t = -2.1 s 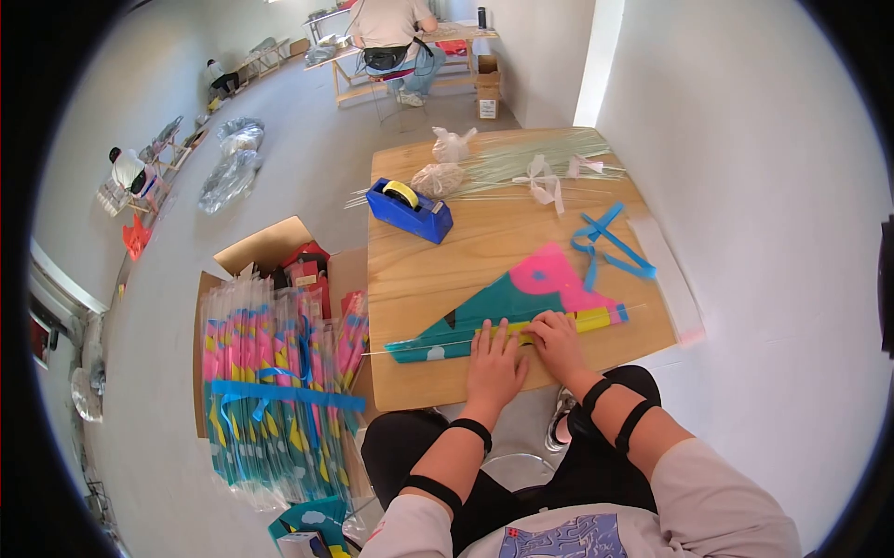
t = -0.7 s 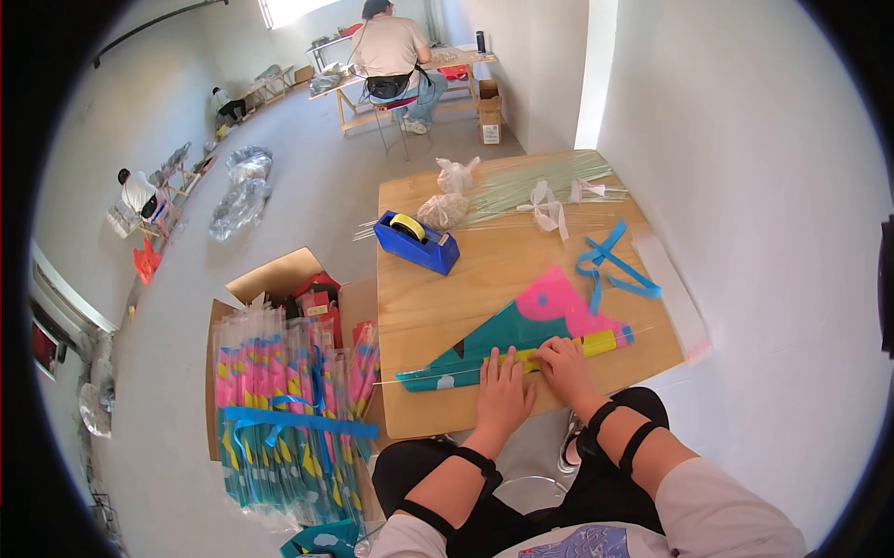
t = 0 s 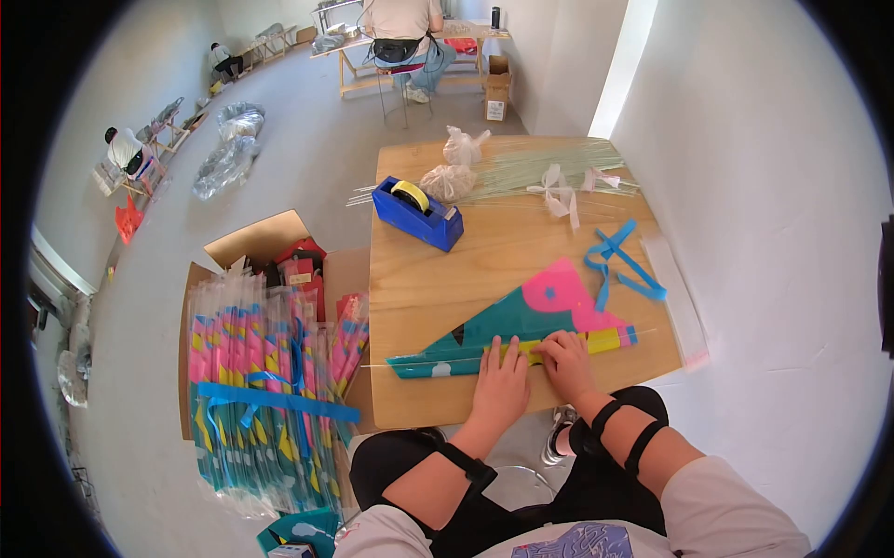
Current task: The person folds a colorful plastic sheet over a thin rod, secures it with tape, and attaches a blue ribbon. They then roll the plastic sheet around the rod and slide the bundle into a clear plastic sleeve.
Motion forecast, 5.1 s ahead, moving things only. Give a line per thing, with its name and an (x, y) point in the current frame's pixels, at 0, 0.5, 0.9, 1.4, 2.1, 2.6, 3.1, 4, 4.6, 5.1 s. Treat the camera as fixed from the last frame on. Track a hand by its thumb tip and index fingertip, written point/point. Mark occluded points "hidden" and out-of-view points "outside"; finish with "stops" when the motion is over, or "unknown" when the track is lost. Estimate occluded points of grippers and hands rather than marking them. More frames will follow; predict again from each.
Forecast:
right hand: (543, 353)/(539, 352) (544, 354)/(538, 352) (544, 354)/(538, 353) (544, 353)/(538, 352) (543, 354)/(538, 352) (542, 353)/(537, 352) (543, 353)/(538, 352) (543, 354)/(539, 352) (473, 240)/(479, 218) (438, 210)/(447, 214)

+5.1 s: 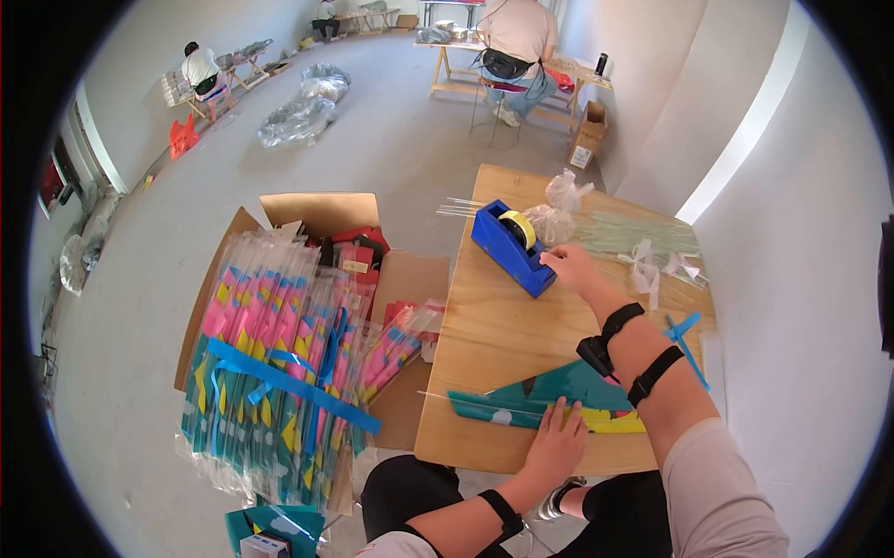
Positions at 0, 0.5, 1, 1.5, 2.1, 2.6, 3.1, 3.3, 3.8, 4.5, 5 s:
colorful plastic sheet with thin rod: (570, 391) (571, 390) (570, 390) (568, 389) (578, 391) stops
piece of clear tape: hidden hidden (539, 239) (565, 286) (626, 352) (617, 424) (608, 418) (606, 421) (608, 417) (596, 416) (592, 415)
right hand: (541, 253)/(546, 259) (543, 253)/(548, 260) (544, 238)/(551, 247) (560, 279)/(563, 286) (626, 354)/(623, 348) (618, 434)/(621, 422) (608, 421)/(605, 421) (607, 424)/(603, 426) (611, 417)/(611, 419) (594, 413)/(596, 419) (590, 412)/(592, 422)

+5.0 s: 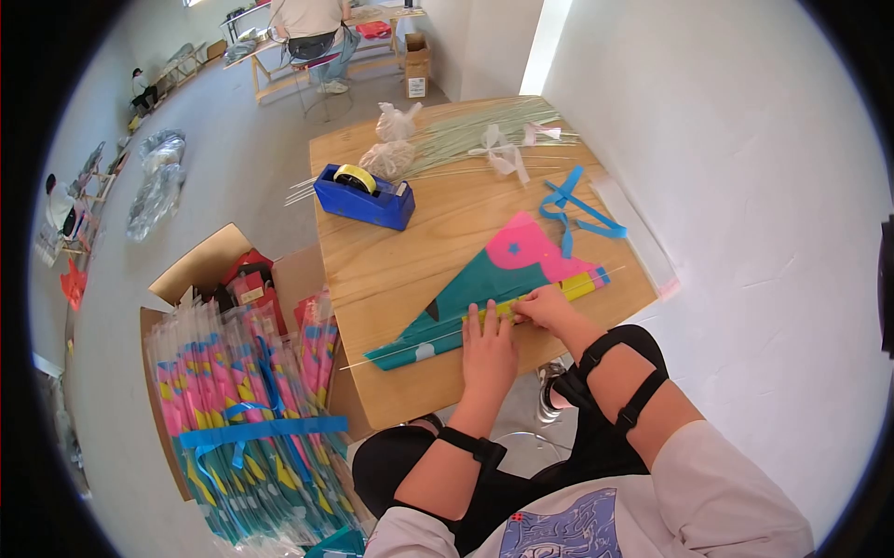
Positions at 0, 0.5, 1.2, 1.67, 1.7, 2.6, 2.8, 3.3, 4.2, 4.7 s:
right hand: (509, 305)/(518, 313) (510, 308)/(525, 316) (523, 303)/(526, 312) (532, 304)/(528, 315) (532, 306)/(528, 316) (530, 335)/(517, 315) (533, 338)/(517, 314) (536, 327)/(518, 308) outside outside

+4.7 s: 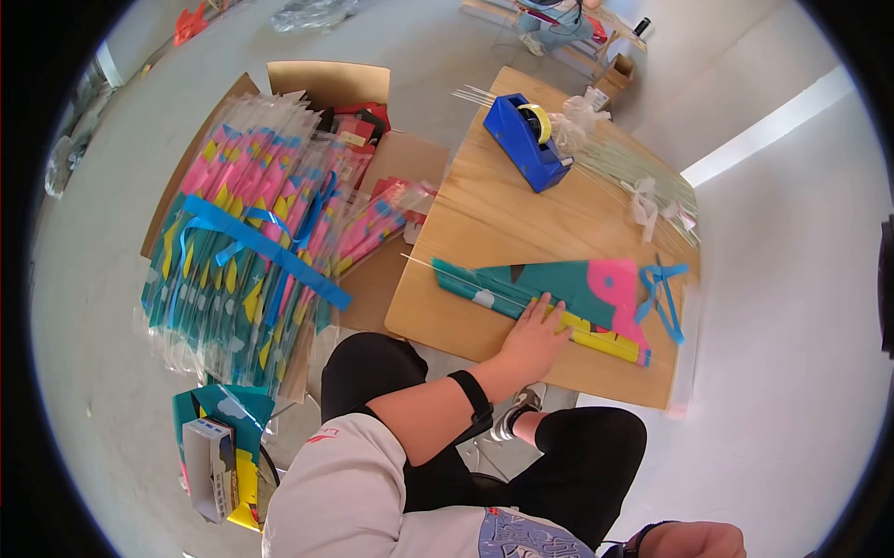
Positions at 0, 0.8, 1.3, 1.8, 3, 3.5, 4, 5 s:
colorful plastic sheet with thin rod: (560, 296) (572, 296) (579, 298) (578, 298) hidden hidden hidden hidden
right hand: outside (576, 363)/(580, 331) (572, 364)/(579, 329) (560, 360)/(581, 329) (639, 311)/(651, 309) (635, 303)/(639, 304) (646, 307)/(651, 307) (685, 296)/(684, 277)

